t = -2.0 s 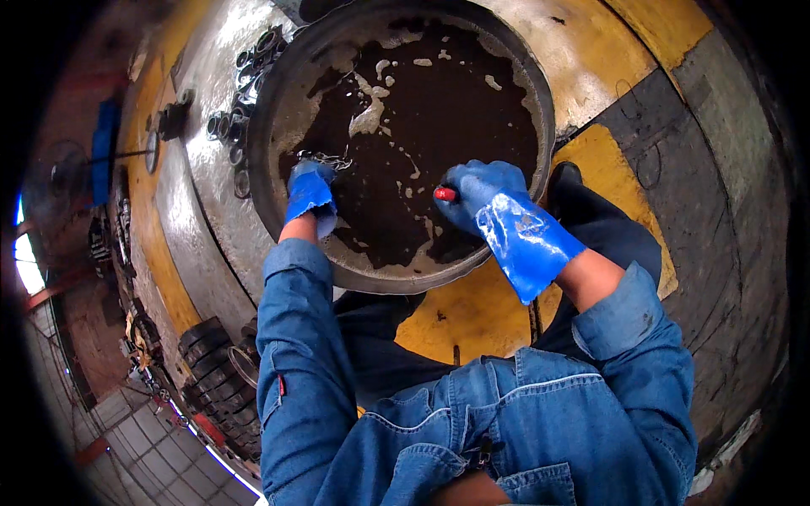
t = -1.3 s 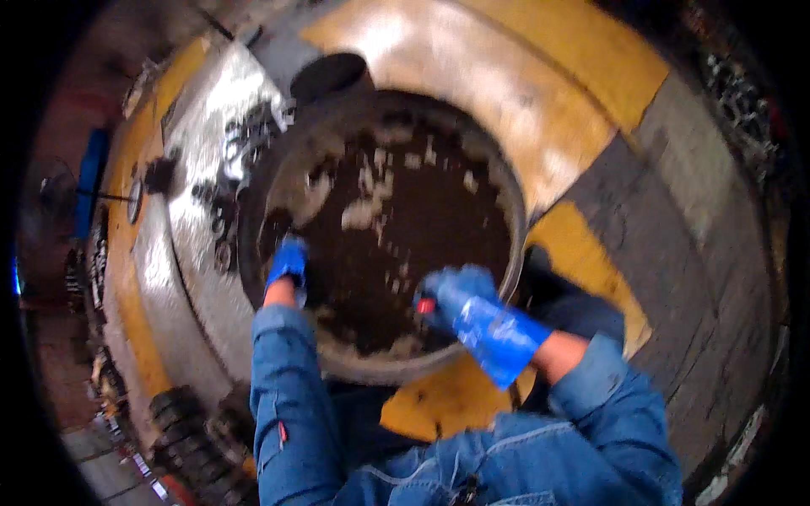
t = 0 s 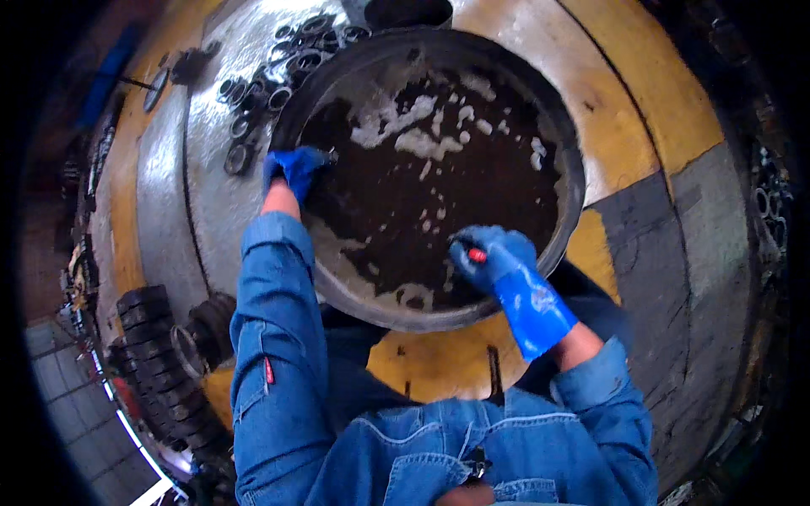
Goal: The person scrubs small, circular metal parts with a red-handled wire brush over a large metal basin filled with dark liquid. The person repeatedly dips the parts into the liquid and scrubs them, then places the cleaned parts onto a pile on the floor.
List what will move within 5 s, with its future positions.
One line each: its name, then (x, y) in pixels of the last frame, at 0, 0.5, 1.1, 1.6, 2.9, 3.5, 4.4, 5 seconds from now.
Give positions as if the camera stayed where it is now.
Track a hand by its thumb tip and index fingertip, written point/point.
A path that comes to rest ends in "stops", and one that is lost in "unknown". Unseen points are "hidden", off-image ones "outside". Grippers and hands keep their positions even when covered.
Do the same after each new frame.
red-tipped cleaning brush: (472, 252) (467, 235) (467, 211) (468, 200) (441, 252) (418, 268) (443, 264) (424, 249)
dark metal part with circular ring: (327, 159) (351, 177) (349, 179) (333, 214) (402, 251) (400, 254) (401, 248) (398, 245)
left hand: (320, 158)/(312, 156) (364, 160)/(359, 171) (351, 171)/(333, 180) (316, 174)/(313, 189) (399, 215)/(384, 225) (396, 216)/(384, 229) (395, 218)/(386, 229) (389, 243)/(373, 232)
right hand: (460, 252)/(460, 243) (460, 241)/(469, 236) (459, 219)/(468, 220) (459, 209)/(468, 208) (420, 259)/(416, 264) (417, 258)/(414, 247) (428, 275)/(419, 277) (421, 272)/(420, 262)

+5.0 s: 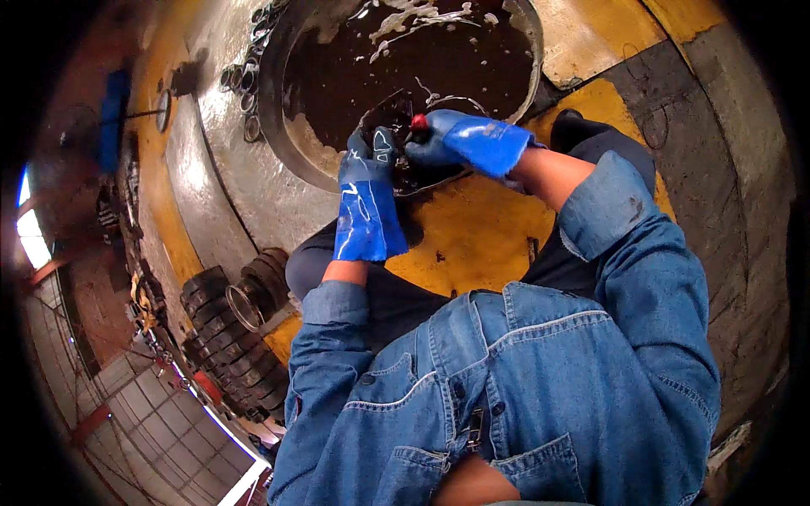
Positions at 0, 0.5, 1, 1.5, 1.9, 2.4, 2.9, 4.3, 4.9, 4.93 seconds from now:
red-tipped cleaning brush: (415, 132) (419, 111) (434, 104) (421, 108) (413, 118) (400, 117) (423, 99) (421, 65) (420, 96) (419, 103)
dark metal part with circular ring: (392, 137) (382, 134) (393, 131) (396, 137) (384, 131) (371, 148) (394, 141) (379, 136) (370, 126) (370, 127)
left hand: (380, 135)/(369, 133) (371, 87)/(369, 103) (397, 99)/(405, 103) (387, 114)/(391, 132) (395, 142)/(378, 144) (343, 117)/(358, 130) (377, 111)/(381, 127) (347, 127)/(347, 115) (354, 110)/(362, 126) (354, 111)/(362, 126)
right hand: (416, 153)/(417, 146) (406, 120)/(418, 119) (421, 115)/(418, 124) (411, 130)/(415, 135) (413, 134)/(421, 123) (390, 127)/(386, 119) (409, 116)/(420, 129) (406, 65)/(406, 76) (398, 109)/(403, 108) (398, 117)/(403, 116)

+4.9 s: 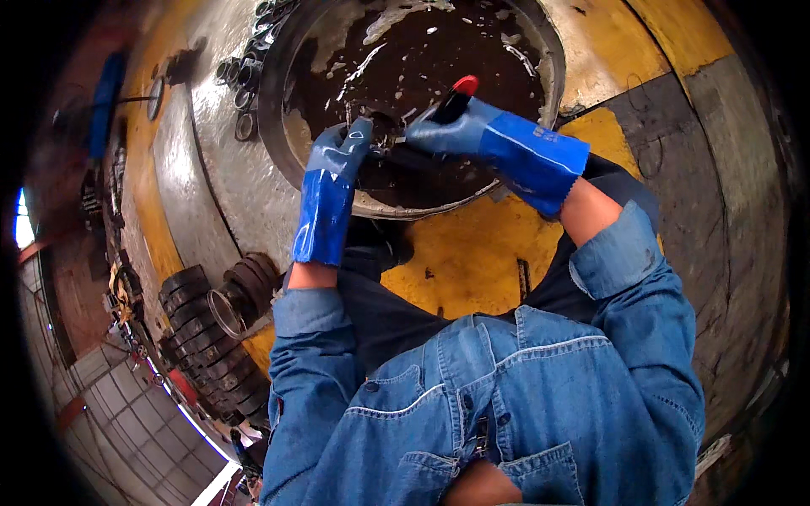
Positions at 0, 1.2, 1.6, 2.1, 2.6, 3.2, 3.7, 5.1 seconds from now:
red-tipped cleaning brush: (434, 120) (430, 134) (427, 132) (409, 139) (463, 98) (447, 76) (455, 97) (430, 126)
dark metal part with circular ring: (378, 139) (395, 143) (388, 146) (395, 168) (395, 151) (408, 147) (397, 148) (397, 148)
left hand: (365, 122)/(369, 137) (402, 164)/(381, 157) (379, 142)/(378, 148) (371, 135)/(378, 147) (372, 137)/(377, 145) (384, 144)/(387, 147) (380, 135)/(383, 145) (390, 138)/(387, 142)
right hand: (412, 134)/(415, 132) (418, 159)/(425, 156) (425, 129)/(426, 118) (396, 144)/(395, 131) (443, 99)/(448, 103) (439, 75)/(426, 78) (447, 87)/(451, 101) (428, 130)/(435, 121)

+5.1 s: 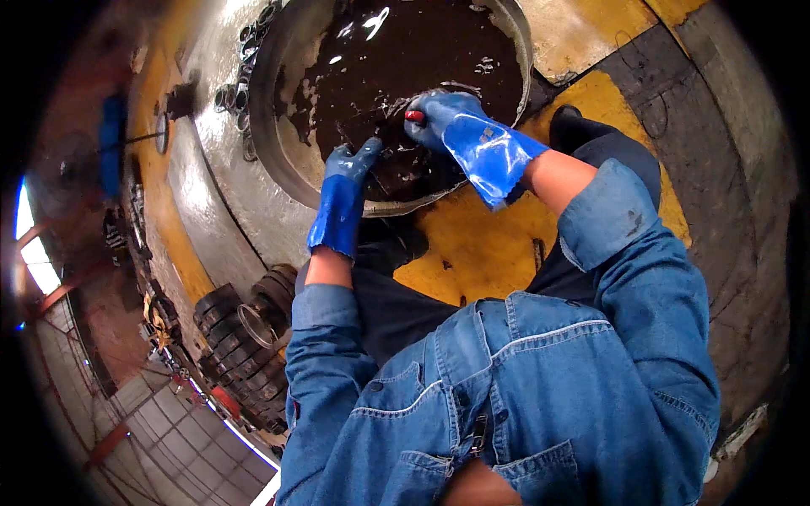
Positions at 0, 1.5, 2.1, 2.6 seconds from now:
red-tipped cleaning brush: (410, 123) (391, 103) (403, 95) (412, 121)
dark metal part with circular ring: (385, 149) (387, 157) (388, 154) (348, 142)
left hand: (375, 142)/(375, 145) (347, 172)/(338, 151) (339, 170)/(340, 155) (307, 138)/(319, 121)
right hand: (407, 127)/(414, 116) (373, 117)/(384, 122) (386, 99)/(401, 110) (394, 131)/(410, 136)

